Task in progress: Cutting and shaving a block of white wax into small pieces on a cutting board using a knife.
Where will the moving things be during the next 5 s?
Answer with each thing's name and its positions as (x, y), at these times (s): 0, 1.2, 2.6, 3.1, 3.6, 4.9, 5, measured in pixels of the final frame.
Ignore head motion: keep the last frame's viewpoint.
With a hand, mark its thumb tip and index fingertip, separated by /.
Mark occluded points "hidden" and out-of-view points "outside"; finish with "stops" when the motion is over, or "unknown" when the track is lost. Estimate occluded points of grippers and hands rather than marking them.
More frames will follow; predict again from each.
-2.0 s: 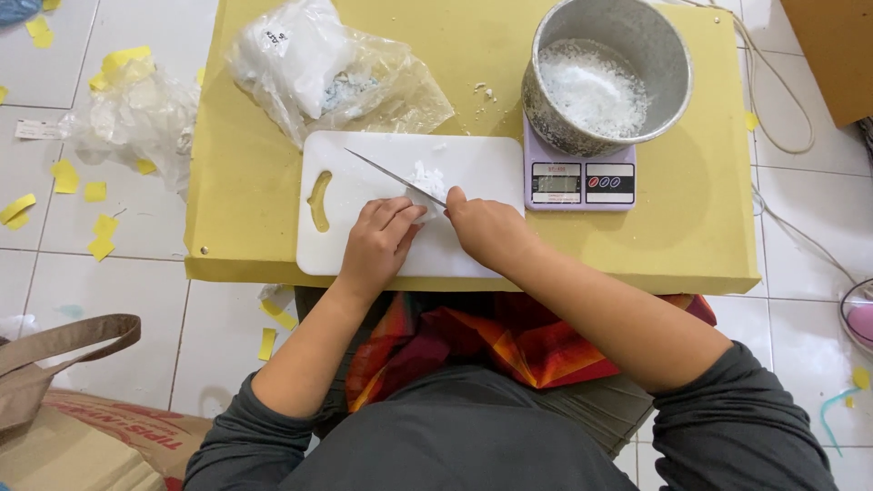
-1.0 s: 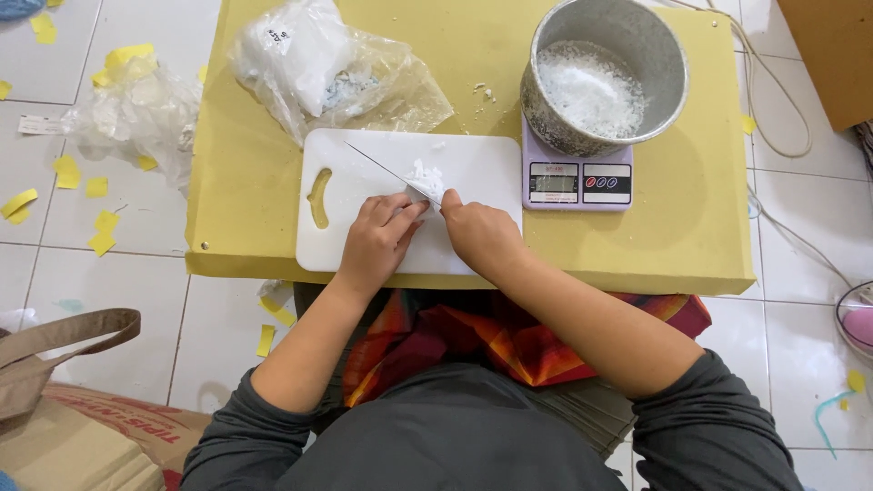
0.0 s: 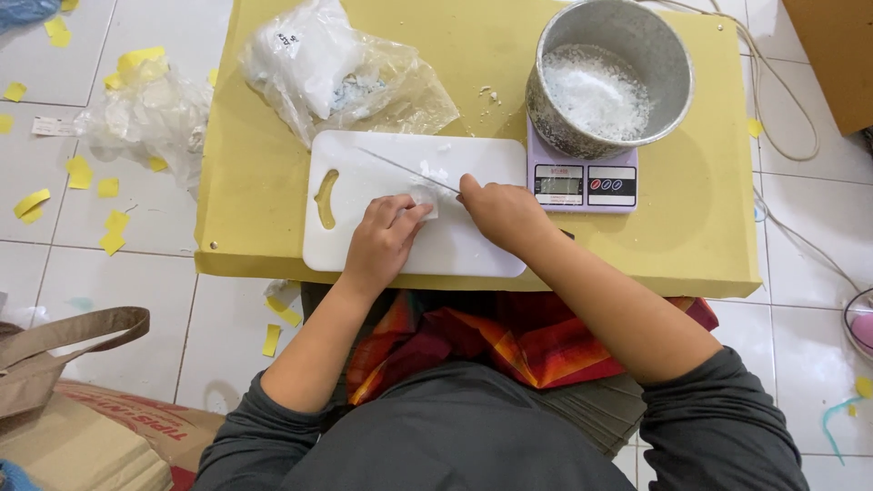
kitchen knife with black and red handle: (447, 188) (444, 205) (441, 200) (436, 204) (428, 199) (432, 197) (435, 195)
right hand: (476, 203)/(476, 201) (474, 226)/(477, 231) (465, 215)/(469, 221) (469, 221)/(463, 218) (462, 217)/(453, 204) (452, 206)/(454, 204) (453, 206)/(456, 203)

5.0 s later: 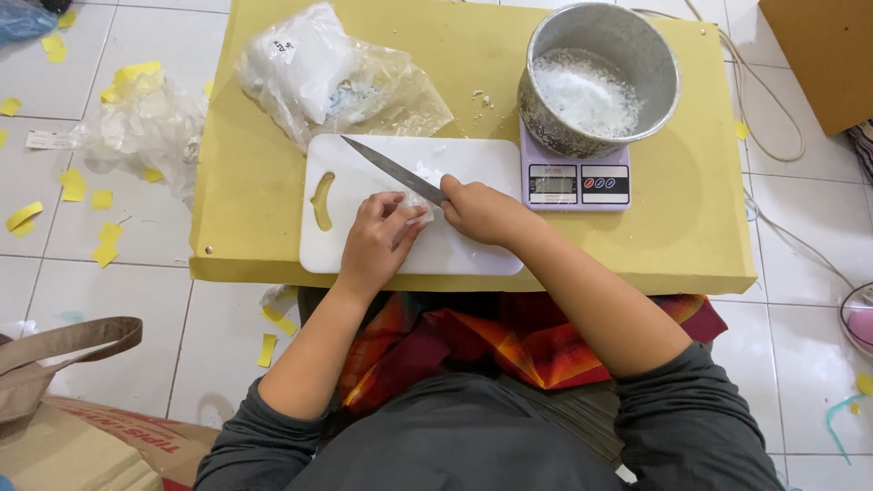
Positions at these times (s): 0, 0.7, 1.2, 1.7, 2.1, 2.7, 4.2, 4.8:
right hand: (451, 204)/(454, 202) (465, 200)/(469, 202) (471, 210)/(472, 214) (475, 210)/(474, 212) (470, 206)/(463, 204) (453, 203)/(448, 202) (460, 214)/(454, 209) (468, 201)/(476, 212)

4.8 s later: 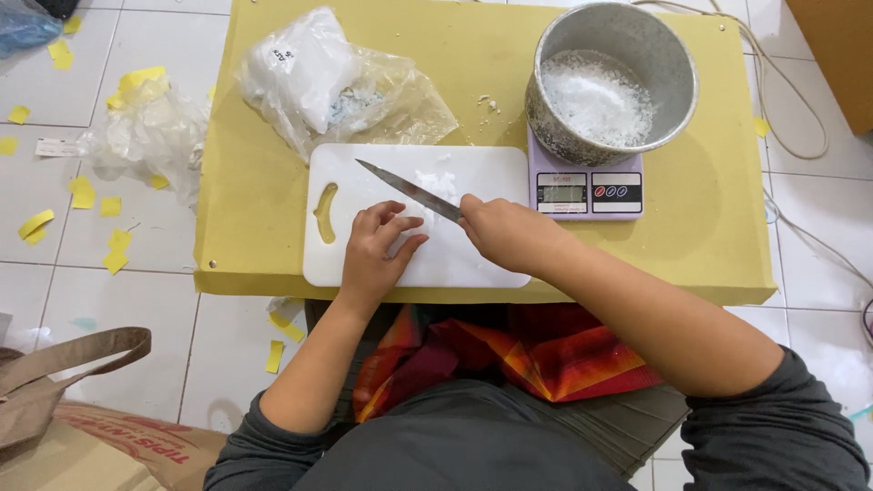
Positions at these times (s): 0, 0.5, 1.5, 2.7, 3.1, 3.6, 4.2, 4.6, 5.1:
kitchen knife with black and red handle: (449, 210) (435, 210) (438, 209) (424, 211) (422, 207) (424, 198) (447, 211) (440, 209) (430, 208)
right hand: (470, 216)/(479, 226) (471, 225)/(467, 226) (464, 221)/(465, 218) (458, 230)/(455, 224) (454, 226)/(451, 221) (448, 215)/(450, 212) (470, 226)/(478, 234) (466, 220)/(469, 229) (460, 222)/(457, 222)

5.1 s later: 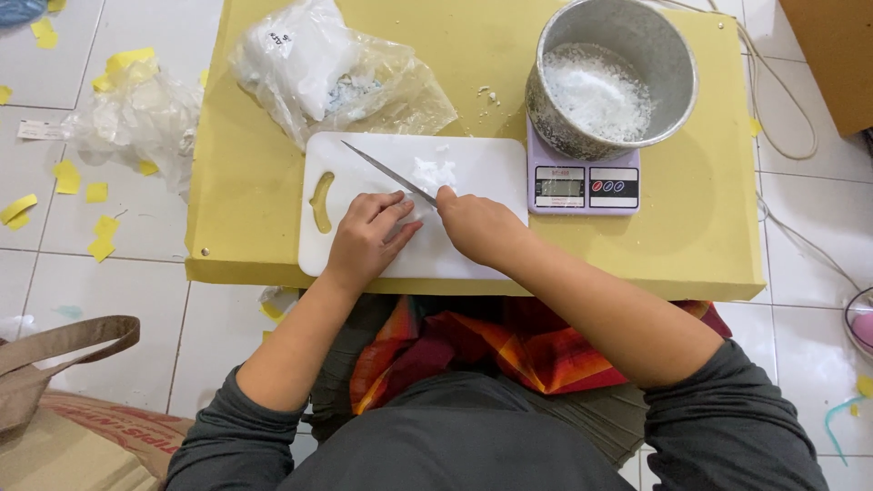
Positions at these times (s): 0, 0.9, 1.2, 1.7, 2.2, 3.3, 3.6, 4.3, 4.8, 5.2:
kitchen knife with black and red handle: (428, 199) (425, 194) (445, 200) (455, 201) (453, 211) (421, 193) (417, 192) (443, 206) (430, 199) (419, 194)
right hand: (459, 213)/(455, 213) (441, 208)/(446, 207) (459, 217)/(468, 215) (470, 212)/(480, 218) (470, 226)/(482, 233) (451, 208)/(451, 211) (448, 207)/(447, 207) (465, 217)/(471, 219) (457, 216)/(457, 213) (449, 209)/(445, 204)

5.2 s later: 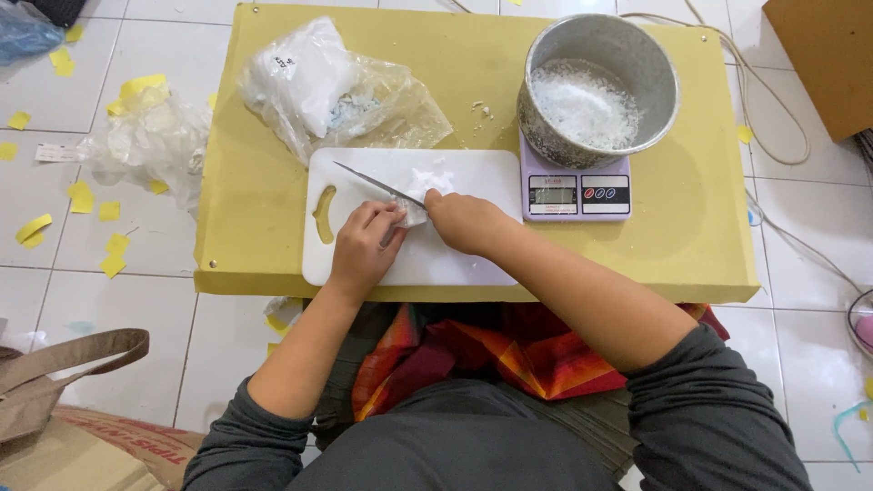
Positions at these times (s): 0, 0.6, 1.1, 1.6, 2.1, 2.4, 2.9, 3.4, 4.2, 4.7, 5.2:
kitchen knife with black and red handle: (417, 203) (414, 203) (456, 208) (471, 187) (469, 200) (469, 198) (464, 201) (447, 201) (442, 195) (442, 203) (442, 202)
small white wax block: (411, 214) (409, 214) (387, 209) (351, 121) (346, 116) stops
pile of white wax shavings: (431, 184) (431, 184) (431, 184) (431, 184) (431, 184) (431, 184) (420, 213) stops
left hand: (408, 226)/(400, 218) (408, 228)/(401, 218) (400, 220)/(380, 205) (341, 136)/(351, 115) (345, 133)/(347, 111) (385, 184)/(385, 168) (376, 212)/(383, 189) (383, 225)/(383, 203) (383, 227)/(380, 201) (380, 223)/(379, 197) (378, 224)/(376, 195)
right hand: (446, 217)/(443, 212) (441, 219)/(440, 215) (471, 227)/(480, 220) (487, 210)/(493, 202) (492, 220)/(490, 209) (493, 219)/(489, 203) (490, 213)/(491, 206) (473, 202)/(463, 195) (463, 196)/(459, 193) (464, 205)/(457, 198) (461, 205)/(456, 196)

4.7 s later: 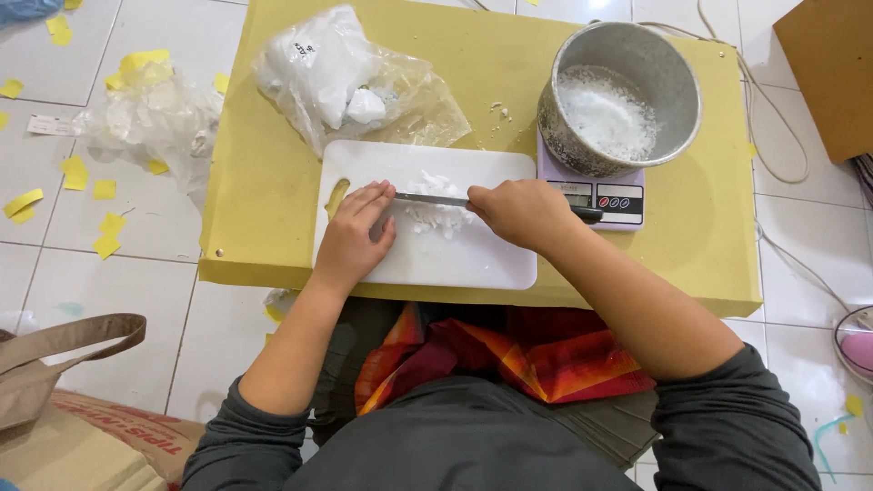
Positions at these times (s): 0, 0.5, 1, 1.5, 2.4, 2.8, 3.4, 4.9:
kitchen knife with black and red handle: (458, 202) (459, 201) (453, 186) (451, 185) (457, 164) (464, 191) (458, 196) (453, 191)
left hand: (394, 218)/(395, 192) (393, 219)/(393, 190) (390, 217)/(389, 181) (388, 218)/(386, 182) (389, 214)/(377, 165) (390, 215)/(393, 181) stops
right hand: (482, 205)/(473, 197) (479, 205)/(473, 196) (469, 188)/(471, 187) (471, 187)/(468, 181) (474, 169)/(474, 163) (479, 193)/(478, 188) (475, 202)/(468, 192) (465, 197)/(466, 191)

